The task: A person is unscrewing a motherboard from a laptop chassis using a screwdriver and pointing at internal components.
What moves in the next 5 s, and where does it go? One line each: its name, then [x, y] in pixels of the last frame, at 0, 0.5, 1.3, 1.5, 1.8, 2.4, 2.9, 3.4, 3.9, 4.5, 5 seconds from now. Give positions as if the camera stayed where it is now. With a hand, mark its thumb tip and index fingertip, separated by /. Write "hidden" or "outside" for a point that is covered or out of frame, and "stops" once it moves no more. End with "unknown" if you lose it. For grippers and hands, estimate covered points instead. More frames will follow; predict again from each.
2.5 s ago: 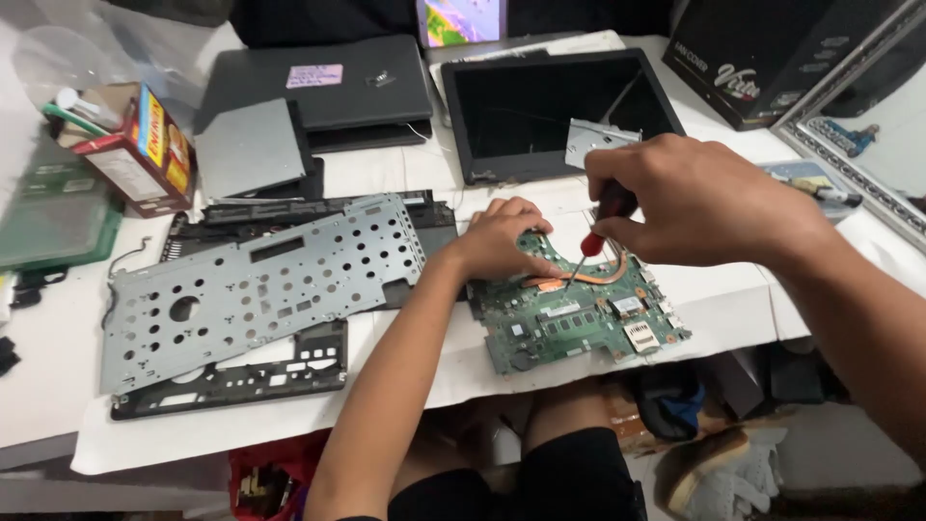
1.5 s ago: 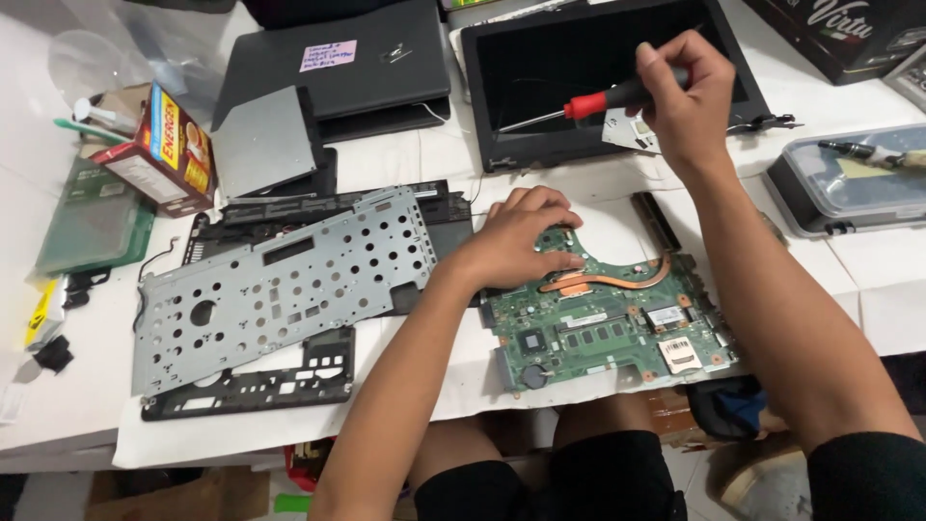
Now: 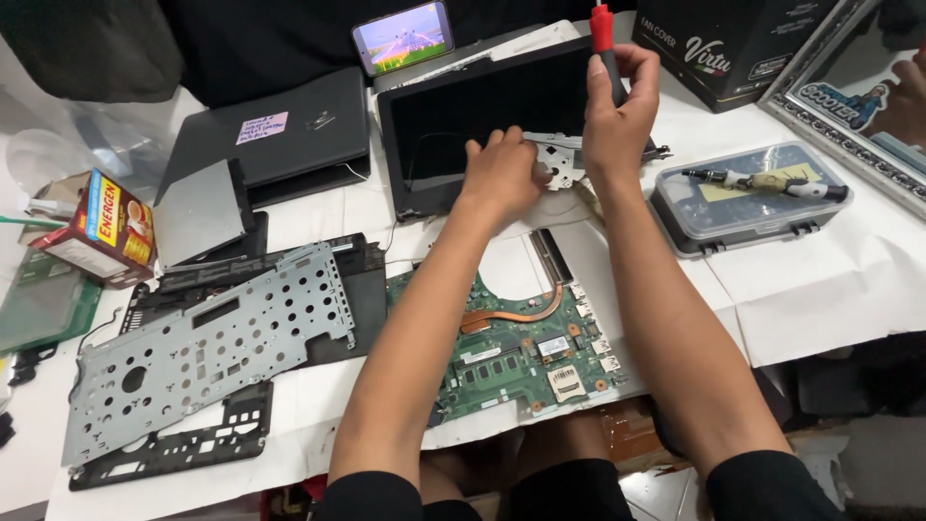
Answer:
red and black screwdriver: [602, 29] [596, 32] [569, 49] [563, 56] stops
small square metal plate: hidden [534, 135] [406, 304] [409, 309] [409, 313] [400, 313] [405, 318] [410, 323] stops
left hand: [545, 178]/[533, 172] [526, 139]/[535, 143] [400, 308]/[403, 292] [401, 316]/[407, 297] [402, 313]/[404, 307] [412, 318]/[416, 300] [397, 309]/[410, 286] [402, 311]/[408, 311] [422, 329]/[417, 312] [421, 328]/[418, 315] [415, 327]/[422, 319]
right hand: [601, 61]/[609, 54] [596, 62]/[603, 58] [574, 80]/[581, 70] [570, 83]/[576, 74] stops

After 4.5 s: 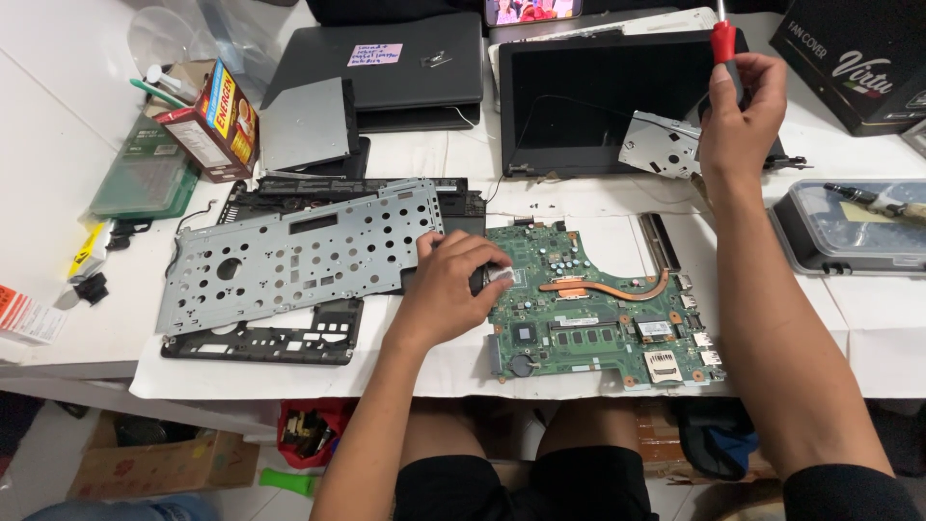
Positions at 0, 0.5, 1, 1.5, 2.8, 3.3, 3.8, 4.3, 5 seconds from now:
small square metal plate: [501, 275] [503, 277] hidden hidden [509, 275] [510, 280] [516, 306] stops
left hand: [512, 282]/[509, 269] [508, 279]/[516, 273] [506, 274]/[518, 264] [501, 265]/[517, 254] [506, 266]/[505, 265] [507, 271]/[508, 266] [517, 293]/[522, 292] [519, 294]/[522, 294] [525, 304]/[522, 298]

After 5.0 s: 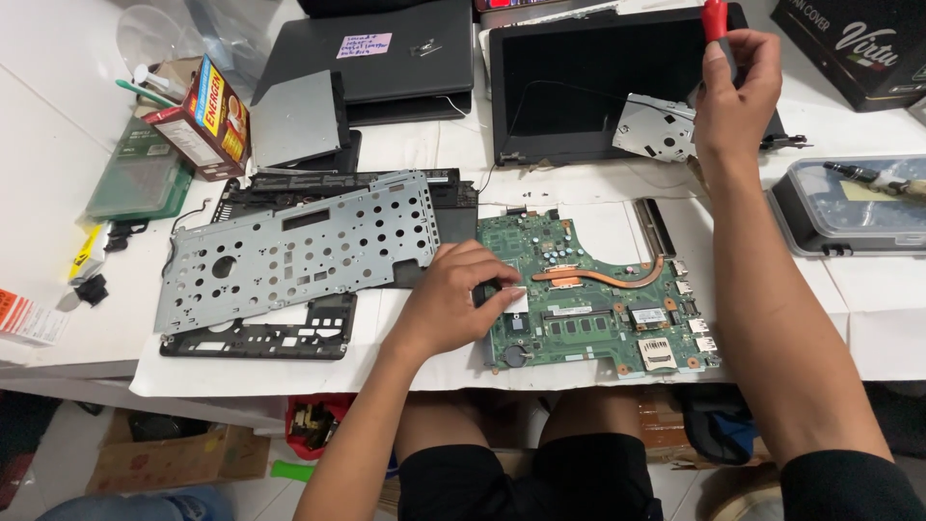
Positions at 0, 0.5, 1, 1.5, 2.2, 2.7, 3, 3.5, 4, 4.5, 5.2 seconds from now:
small square metal plate: [515, 300] [513, 299] [514, 299] [514, 299] [512, 300] [512, 302] [514, 311] [515, 317] stops
left hand: [521, 294]/[518, 287] [528, 325]/[523, 280] [522, 322]/[517, 282] [526, 318]/[517, 282] [523, 316]/[516, 290] [523, 320]/[517, 291] [526, 332]/[519, 304] [520, 322]/[516, 305] [525, 332]/[508, 312] [529, 332]/[509, 312] [524, 342]/[516, 313]

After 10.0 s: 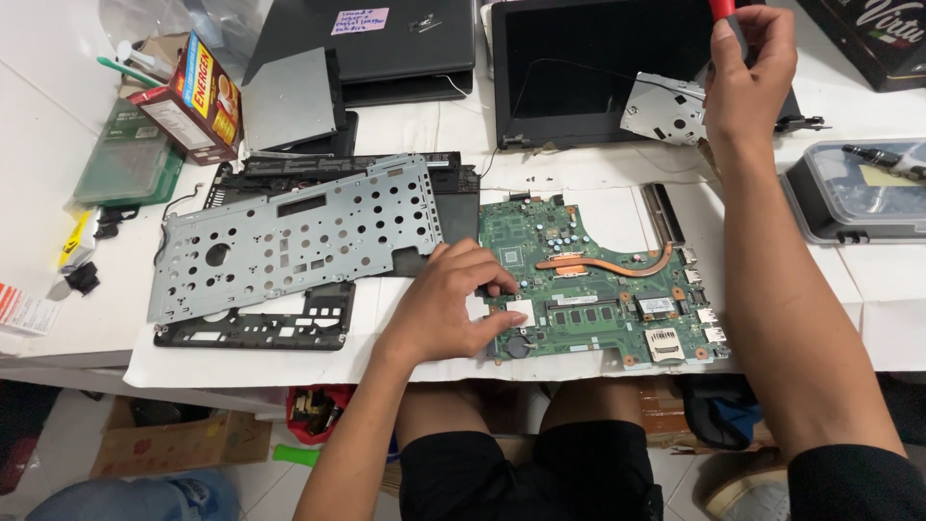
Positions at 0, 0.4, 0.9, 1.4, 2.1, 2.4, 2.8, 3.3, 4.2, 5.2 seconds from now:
left hand: [524, 322]/[511, 298] [526, 326]/[515, 301] [527, 325]/[511, 306] [528, 326]/[510, 307] [529, 321]/[523, 311] [529, 322]/[523, 311] [529, 323]/[523, 311] [527, 322]/[523, 310] [528, 322]/[523, 309] [528, 322]/[538, 309]

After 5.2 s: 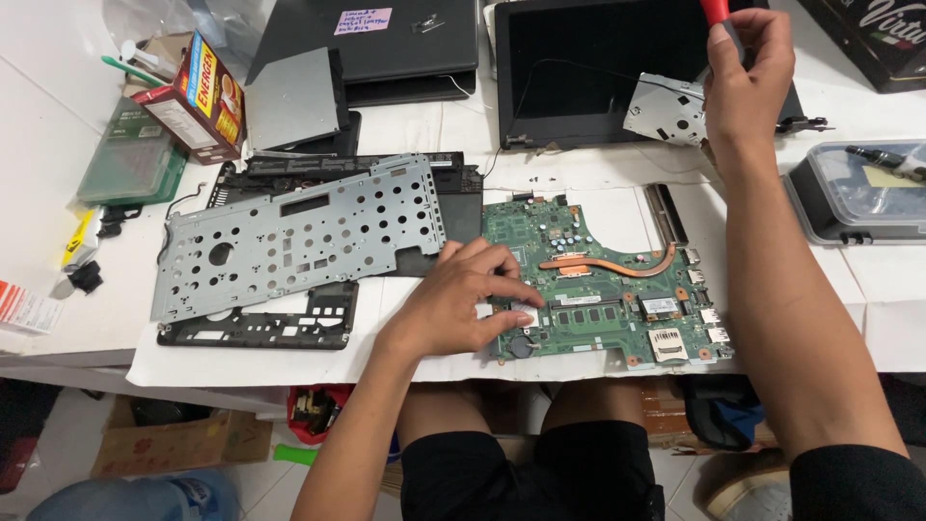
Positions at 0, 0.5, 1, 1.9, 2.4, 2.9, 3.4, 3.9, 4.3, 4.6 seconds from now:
red and black screwdriver: [715, 10] [714, 10] [714, 10] [704, 12] [655, 35] [629, 112] [622, 108] [610, 119] stops
left hand: [532, 323]/[542, 310] [532, 322]/[543, 310] [527, 324]/[545, 300] [526, 332]/[541, 290] [528, 321]/[538, 290] [529, 316]/[534, 293] [525, 195]/[529, 184] [528, 181]/[533, 172] [518, 175]/[532, 179] [518, 171]/[535, 176]
right hand: [718, 31]/[728, 25] [718, 30]/[727, 27] [719, 29]/[729, 26] [708, 29]/[729, 29] [698, 41]/[721, 28] [666, 47]/[692, 37] [650, 55]/[680, 36] [638, 70]/[664, 47] [645, 63]/[671, 45] [643, 64]/[667, 43]

